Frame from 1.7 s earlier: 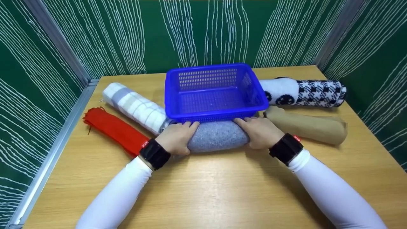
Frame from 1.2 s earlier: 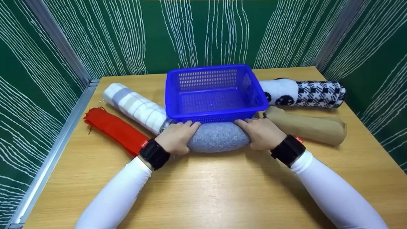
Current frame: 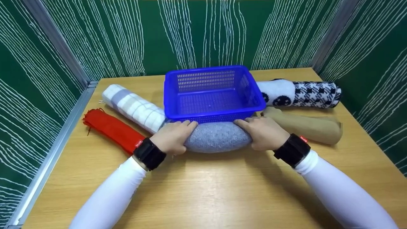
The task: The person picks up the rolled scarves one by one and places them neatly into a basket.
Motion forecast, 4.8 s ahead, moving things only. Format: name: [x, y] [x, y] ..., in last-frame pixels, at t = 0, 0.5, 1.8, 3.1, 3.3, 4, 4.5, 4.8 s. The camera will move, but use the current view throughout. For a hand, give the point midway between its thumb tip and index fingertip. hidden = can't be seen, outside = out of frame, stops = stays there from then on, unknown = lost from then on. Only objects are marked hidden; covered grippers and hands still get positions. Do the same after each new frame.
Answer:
rolled gray scarf: [218, 137] [219, 136] [219, 134] [219, 129] [219, 127] [220, 121] [221, 117] [220, 115]
left hand: [198, 136] [198, 136] [199, 135] [199, 131] [198, 129] [197, 123] [198, 118] [199, 117]
right hand: [252, 130] [252, 130] [254, 129] [255, 122] [255, 120] [256, 114] [257, 110] [258, 108]

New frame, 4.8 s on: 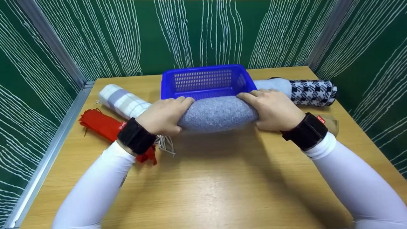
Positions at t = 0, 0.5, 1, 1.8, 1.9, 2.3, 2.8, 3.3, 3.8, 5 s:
rolled gray scarf: [218, 114] [217, 109] [216, 105] [216, 100] [216, 99] [215, 97] [215, 95] [214, 94] [213, 96] [211, 97]
left hand: [196, 116] [193, 111] [195, 109] [193, 101] [194, 101] [194, 98] [193, 97] [194, 95] [194, 97] [194, 99]
right hand: [255, 106] [253, 102] [250, 100] [250, 93] [250, 92] [250, 90] [249, 89] [247, 89] [245, 90] [243, 92]

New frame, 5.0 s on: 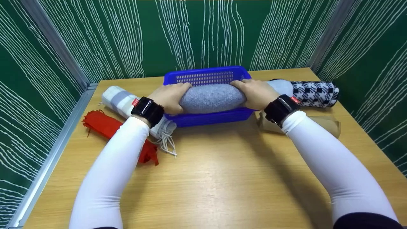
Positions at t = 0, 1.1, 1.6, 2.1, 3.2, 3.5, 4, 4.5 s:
right hand: [244, 93] [240, 96] [240, 97] [243, 96] [243, 100] stops

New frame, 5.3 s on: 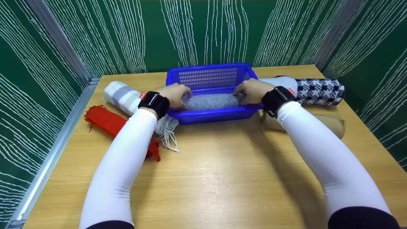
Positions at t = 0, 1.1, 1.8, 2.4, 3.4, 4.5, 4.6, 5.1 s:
left hand: [197, 101] [197, 102] [201, 105] [198, 108] [185, 111] [171, 115] [170, 115] [160, 116]
right hand: [245, 99] [247, 97] [249, 102] [243, 108] [226, 115] [210, 123] [209, 123] [203, 126]

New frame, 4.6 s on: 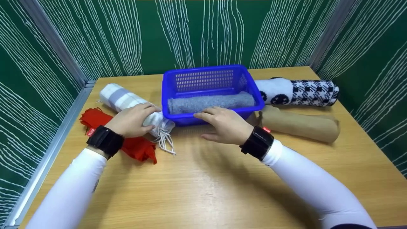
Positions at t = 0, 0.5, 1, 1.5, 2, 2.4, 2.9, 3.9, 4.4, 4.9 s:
left hand: [166, 117] [156, 118] [150, 118] [140, 119] [132, 119] [126, 119] [121, 123] stops
right hand: [205, 125] [199, 128] [195, 131] [191, 133] [184, 136] [179, 138] [175, 142] [163, 149] [159, 151] [157, 152]

